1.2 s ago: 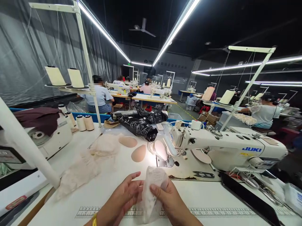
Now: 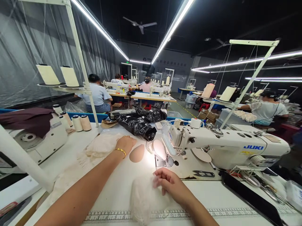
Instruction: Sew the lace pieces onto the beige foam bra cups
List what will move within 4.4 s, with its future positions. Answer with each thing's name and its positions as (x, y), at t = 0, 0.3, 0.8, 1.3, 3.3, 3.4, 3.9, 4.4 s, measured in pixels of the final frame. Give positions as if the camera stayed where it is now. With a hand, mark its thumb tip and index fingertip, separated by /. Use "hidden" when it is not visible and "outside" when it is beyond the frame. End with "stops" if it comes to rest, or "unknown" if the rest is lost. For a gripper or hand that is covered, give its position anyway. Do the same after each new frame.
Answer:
cream lace piece: (146, 198) (148, 198) (145, 202) (152, 170) (154, 166) (154, 164) (155, 159) (153, 157)
beige foam bra cup: (129, 142) (132, 142) (142, 188) (151, 165) (168, 163) (168, 163) (167, 159) (165, 158)
left hand: (138, 140)/(136, 137) (132, 137)/(132, 137) (137, 181)/(139, 174) (142, 164)/(137, 165) unknown
right hand: (157, 179)/(155, 177) (151, 177)/(154, 177) (151, 177)/(156, 180) (167, 166)/(163, 169) (174, 168)/(168, 168) (174, 168)/(168, 167) (175, 166)/(168, 165) (174, 165)/(169, 167)

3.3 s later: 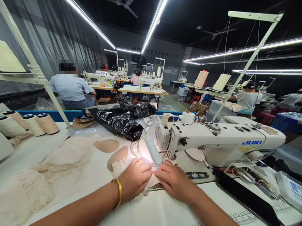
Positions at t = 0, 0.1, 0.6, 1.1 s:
cream lace piece: (137, 176) (137, 174) (139, 166) (136, 165)
beige foam bra cup: (152, 176) (152, 175) (152, 170) (149, 166)

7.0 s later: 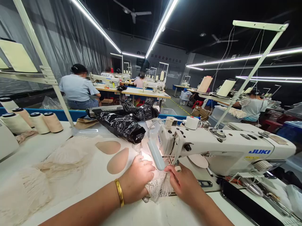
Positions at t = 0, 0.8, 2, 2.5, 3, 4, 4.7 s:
cream lace piece: (156, 182) (154, 183) (158, 181) (159, 181) (157, 181) (148, 166) (148, 160)
beige foam bra cup: hidden (155, 182) (157, 180) (158, 180) (157, 178) (150, 169) (148, 156)
left hand: (150, 182)/(149, 182) (147, 184)/(155, 177) unknown
right hand: (173, 173)/(166, 172) (170, 179)/(160, 181) (171, 170)/(165, 169) (171, 169)/(166, 168) (170, 173)/(165, 175) (166, 178)/(162, 180) (166, 177)/(160, 178)

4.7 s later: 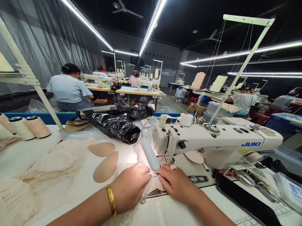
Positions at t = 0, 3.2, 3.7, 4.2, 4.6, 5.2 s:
cream lace piece: (144, 160) outside outside outside outside outside
black thread snips: (198, 179) (198, 179) (195, 194) outside (215, 214) (215, 214)
left hand: (143, 184)/(150, 185) outside outside outside outside/(122, 207) outside

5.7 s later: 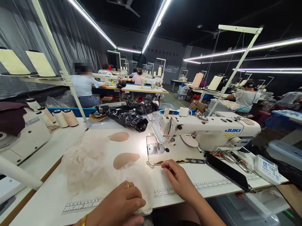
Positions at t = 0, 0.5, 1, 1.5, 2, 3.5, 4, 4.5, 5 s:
cream lace piece: (138, 188) (137, 187) (142, 188) (145, 181) (150, 179) (140, 154) (141, 153) (143, 153) (148, 152)
beige foam bra cup: (126, 161) (128, 158) (129, 158) (139, 160) (145, 176) (154, 152) (154, 150) (156, 151) (159, 151)
left hand: (140, 217)/(146, 210) (134, 165)/(136, 169) (135, 164)/(136, 166) (137, 154)/(132, 161) (146, 167)/(141, 176) (150, 157)/(148, 162) (153, 156)/(152, 159) (154, 154)/(155, 157) (154, 153)/(156, 155)
right hand: (164, 168)/(160, 169) (146, 173)/(143, 165) (148, 163)/(150, 169) (150, 159)/(151, 165) (154, 167)/(154, 163) (163, 156)/(156, 159) (164, 156)/(156, 156) (164, 156)/(156, 155) (165, 152)/(163, 154)

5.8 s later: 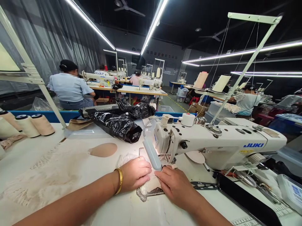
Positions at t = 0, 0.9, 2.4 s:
cream lace piece: (139, 173) (140, 168) outside
beige foam bra cup: (153, 175) (151, 169) outside
left hand: (148, 175)/(150, 177) (149, 172)/(153, 174) outside

